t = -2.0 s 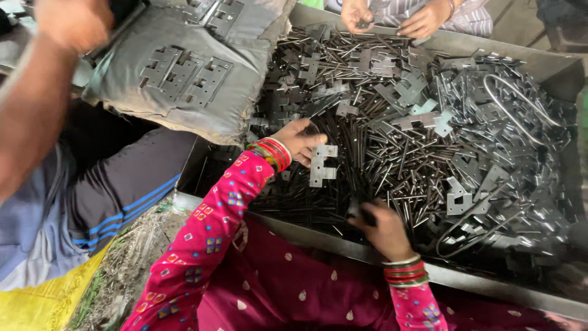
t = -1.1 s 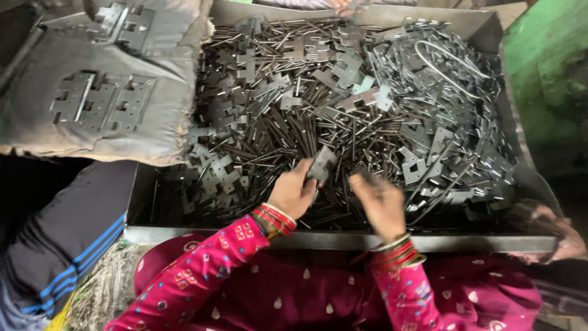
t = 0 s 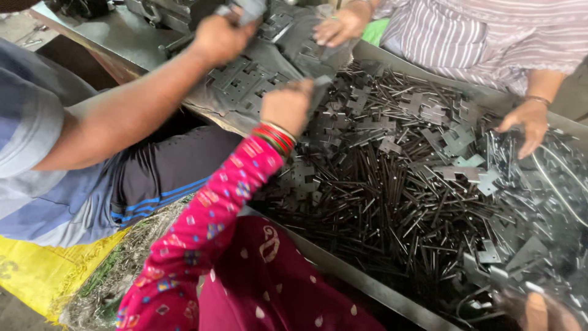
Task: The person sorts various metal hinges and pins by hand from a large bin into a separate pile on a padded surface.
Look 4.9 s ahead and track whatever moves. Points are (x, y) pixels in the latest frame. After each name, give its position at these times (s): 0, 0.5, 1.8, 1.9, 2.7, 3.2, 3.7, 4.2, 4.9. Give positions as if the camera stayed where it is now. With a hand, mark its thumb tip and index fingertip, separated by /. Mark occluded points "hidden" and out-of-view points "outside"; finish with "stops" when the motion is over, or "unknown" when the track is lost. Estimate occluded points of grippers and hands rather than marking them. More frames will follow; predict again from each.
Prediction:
notched steel hinge: (317, 90) hidden (226, 67) (226, 67) hidden hidden hidden hidden hidden
notched steel hinge: hidden hidden (368, 174) (358, 164) (356, 127) (267, 98) (246, 85) stops
left hand: (301, 99)/(304, 90) (245, 53)/(233, 35) (359, 167)/(361, 162) (359, 153)/(361, 152) (347, 145)/(357, 133) (312, 95)/(304, 77) (319, 175)/(320, 173) (329, 182)/(329, 174) (384, 198)/(391, 186)
right hand: (523, 282)/(515, 275) (510, 284)/(513, 284) (416, 259)/(419, 253) (456, 261)/(452, 258) (487, 256)/(519, 265) (483, 260)/(493, 265) (507, 279)/(516, 289) (539, 299)/(536, 293) (557, 306)/(544, 302)

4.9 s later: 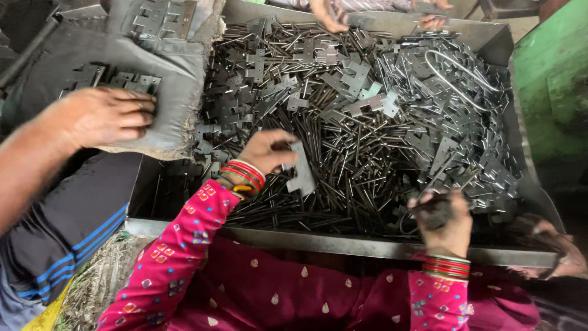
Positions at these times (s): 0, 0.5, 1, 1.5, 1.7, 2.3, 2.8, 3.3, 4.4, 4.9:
notched steel hinge: (300, 170) (343, 181) (117, 86) (116, 94) (116, 94) (116, 94) (116, 94) hidden hidden hidden
U-shaped wire rake: (421, 207) (421, 207) (421, 207) (420, 183) (343, 168) (211, 155) (236, 172) (257, 174) (255, 234) (353, 226)
left hand: (294, 159)/(297, 145) (336, 195)/(339, 178) (130, 82)/(118, 76) (291, 159)/(280, 150) (338, 184)/(332, 165) (264, 127)/(278, 125) (241, 115)/(219, 107) (235, 116)/(224, 105) (235, 164)/(223, 154) (209, 181)/(206, 171)
right hand: (455, 192)/(446, 193) (352, 189)/(339, 183) (433, 190)/(454, 192) (439, 184)/(448, 182) (396, 183)/(399, 175) (281, 189)/(298, 150) (319, 197)/(314, 153) (358, 213)/(353, 167) (349, 228)/(332, 185) (431, 233)/(427, 191)

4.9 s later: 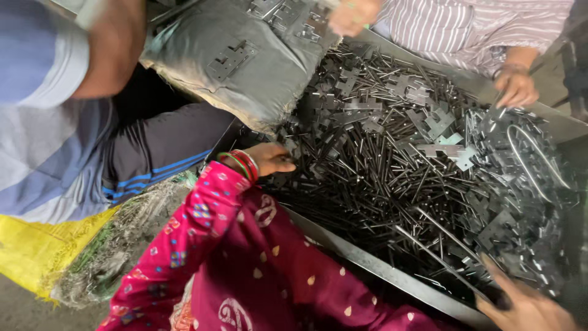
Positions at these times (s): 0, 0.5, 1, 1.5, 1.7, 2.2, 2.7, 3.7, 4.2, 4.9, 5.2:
U-shaped wire rake: (446, 253) (316, 132) (325, 153) (382, 212) (380, 193) (296, 154) (329, 174) (272, 164) (355, 191) (315, 150) (331, 161)
left hand: (291, 168)/(287, 159) (263, 161)/(255, 160) (262, 161)/(255, 157) (262, 166)/(256, 159) (260, 163)/(253, 156) (256, 162)/(250, 150) (251, 160)/(248, 141) (240, 149)/(241, 135) (247, 149)/(247, 142) (251, 151)/(249, 150) (253, 154)/(250, 153)
right hand: (479, 302)/(489, 258) (328, 139)/(337, 140) (354, 168)/(348, 147) (436, 241)/(417, 209) (427, 234)/(419, 190) (315, 155)/(311, 136) (364, 180)/(358, 161) (296, 166)/(289, 152) (417, 207)/(396, 185) (344, 155)/(341, 140) (372, 175)/(372, 163)

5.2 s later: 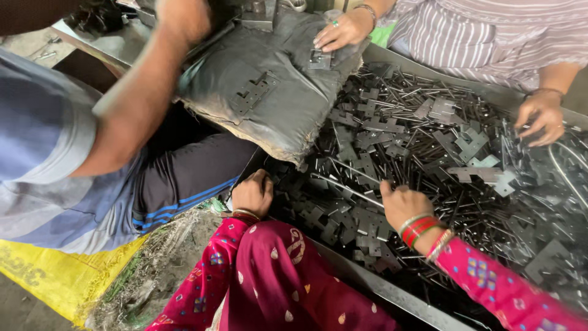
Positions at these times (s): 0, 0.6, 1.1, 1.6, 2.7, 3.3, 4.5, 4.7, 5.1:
U-shaped wire rake: (349, 182) (393, 195) (346, 168) (415, 218) (358, 208) (345, 187) (358, 206) (370, 214) (569, 252)
left hand: (269, 180)/(267, 178) (269, 177)/(263, 178) (267, 175)/(263, 175) (269, 179)/(263, 180) (267, 174)/(262, 174) (262, 174)/(261, 170) (356, 222)/(369, 224) (373, 222)/(377, 215) (515, 251)/(535, 230)
right hand: (394, 198)/(393, 184) (445, 234)/(443, 214) (383, 187)/(386, 171) (475, 267)/(476, 250) (415, 239)/(417, 235) (390, 203)/(387, 197) (390, 238)/(367, 236) (474, 254)/(482, 259) (551, 297)/(551, 300)

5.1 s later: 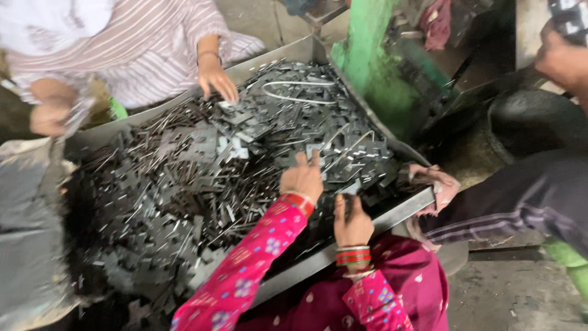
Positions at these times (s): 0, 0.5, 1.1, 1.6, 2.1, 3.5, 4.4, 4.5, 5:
U-shaped wire rake: (338, 152) (358, 154) (250, 191) (383, 172) (340, 177) (279, 197) (344, 178) (357, 198) (357, 198)
left hand: (314, 176)/(313, 152) (331, 166)/(345, 146) (196, 211)/(224, 180) (356, 169)/(365, 154) (314, 193)/(325, 173) (228, 230)/(246, 193) (332, 209)/(317, 179) (342, 208)/(327, 177) (213, 208)/(211, 202)
right hand: (339, 196)/(347, 195) (385, 202)/(382, 196) (389, 206)/(387, 200) (399, 216)/(398, 207) (405, 221)/(409, 212) (299, 228)/(301, 230) (361, 228)/(352, 227) (363, 228)/(355, 229) (289, 222)/(307, 220)

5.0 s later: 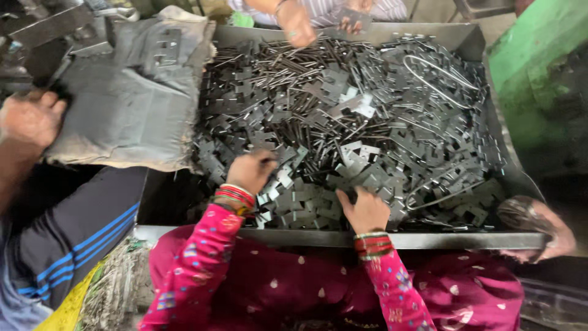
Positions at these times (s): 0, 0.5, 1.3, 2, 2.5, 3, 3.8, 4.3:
notched steel hinge: (360, 187) (401, 191) (388, 198) (353, 214) (328, 208) (134, 101) (112, 138) (112, 138)
left hand: (275, 162)/(274, 157) (302, 203)/(296, 193) (302, 207)/(295, 196) (264, 158)/(280, 166) (319, 218)/(315, 205) (142, 130)/(137, 122) (179, 108)/(172, 97) (154, 81)/(156, 84)
right hand: (340, 190)/(356, 193) (405, 187)/(394, 185) (381, 189)/(380, 188) (359, 196)/(344, 189) (334, 196)/(317, 200) (337, 206)/(352, 183) (344, 204)/(346, 195) (340, 214)/(343, 201)

